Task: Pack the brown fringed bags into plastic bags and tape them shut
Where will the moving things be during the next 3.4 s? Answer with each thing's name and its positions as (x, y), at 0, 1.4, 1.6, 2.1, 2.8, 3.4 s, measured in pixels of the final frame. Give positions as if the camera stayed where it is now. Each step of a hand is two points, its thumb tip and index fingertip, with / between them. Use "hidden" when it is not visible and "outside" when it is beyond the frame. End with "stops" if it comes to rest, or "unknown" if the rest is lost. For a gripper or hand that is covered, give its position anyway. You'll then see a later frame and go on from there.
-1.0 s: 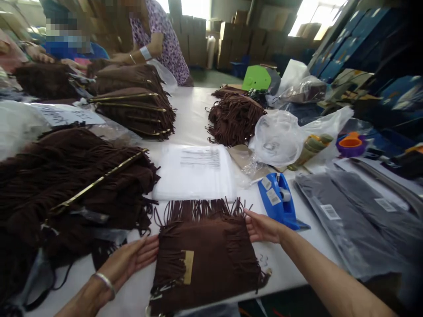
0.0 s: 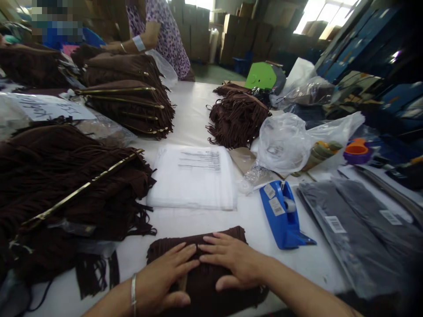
brown fringed bag: (202, 271) (173, 261) (196, 254) (206, 248) (219, 240) (219, 240)
translucent plastic bag: (193, 176) (195, 181) (193, 179) (195, 178) (193, 176) (201, 189)
left hand: (190, 302)/(201, 261) (189, 202)/(188, 202) (190, 204)/(193, 199) (192, 193)/(188, 197) (190, 176)/(192, 173) (158, 206)/(162, 203)
right hand: (221, 292)/(203, 259) (182, 273)/(171, 246) (179, 276)/(173, 245) (190, 242)/(181, 235) (200, 188)/(195, 174) (255, 202)/(255, 187)

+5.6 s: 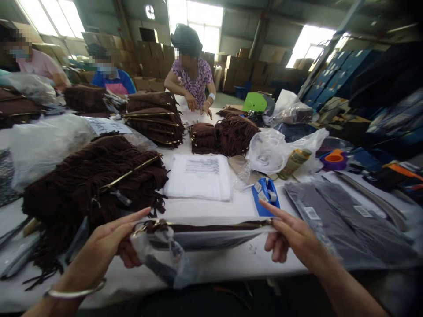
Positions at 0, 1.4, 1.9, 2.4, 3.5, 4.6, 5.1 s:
brown fringed bag: (202, 234) (209, 232) (208, 228) (206, 224) (204, 226) hidden (204, 225)
translucent plastic bag: (202, 242) (212, 239) (209, 237) (205, 236) (204, 237) hidden (207, 239)
small white packet: hidden hidden hidden hidden hidden (267, 149) (202, 284)
left hand: (136, 223)/(143, 213) (165, 267)/(171, 249) (164, 267)/(170, 248) (160, 288)/(169, 266) (185, 276)/(200, 272) unknown
right hand: (273, 222)/(264, 204) (196, 294)/(189, 263) unknown

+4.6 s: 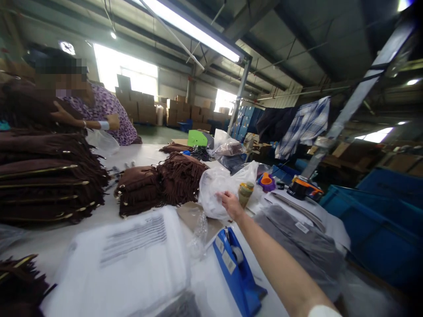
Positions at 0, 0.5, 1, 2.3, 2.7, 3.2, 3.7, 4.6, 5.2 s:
piece of clear tape: hidden hidden hidden hidden hidden (270, 305) (273, 307) outside outside

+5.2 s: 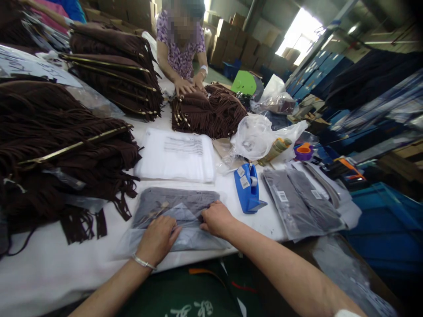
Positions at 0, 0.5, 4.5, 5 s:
brown fringed bag: (177, 218) (180, 218) hidden (301, 207)
translucent plastic bag: (177, 223) (180, 222) hidden (303, 211)
right hand: (201, 227)/(206, 221) (216, 204)/(219, 211) unknown

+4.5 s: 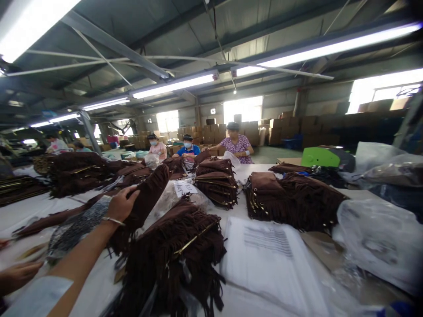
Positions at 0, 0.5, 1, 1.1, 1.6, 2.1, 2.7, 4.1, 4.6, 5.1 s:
brown fringed bag: (142, 203) (237, 245) outside outside (325, 290) outside outside outside outside outside
left hand: (138, 192)/(137, 188) (221, 227)/(220, 219) (226, 311)/(225, 305) outside (242, 312)/(236, 283) outside outside outside outside outside

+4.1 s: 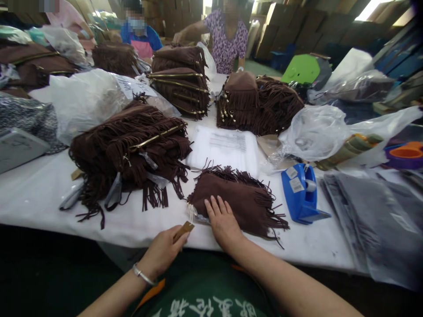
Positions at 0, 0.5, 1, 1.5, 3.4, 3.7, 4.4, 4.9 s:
brown fringed bag: (235, 203) (235, 202) (235, 202) (228, 195) (233, 209) (242, 209) (233, 198) (240, 188)
left hand: (190, 234)/(188, 242) (212, 195)/(208, 196) (194, 227)/(201, 230) (187, 181)/(210, 178) (250, 251)/(264, 241) (190, 192)/(195, 193) (215, 175)/(210, 182) (237, 171)/(242, 176)
right hand: (216, 217)/(206, 202) (223, 221)/(215, 207) (220, 213)/(208, 197) (231, 215)/(214, 194) (256, 215)/(258, 196) (295, 216)/(276, 210) (250, 182)/(243, 188) (254, 173)/(244, 184)

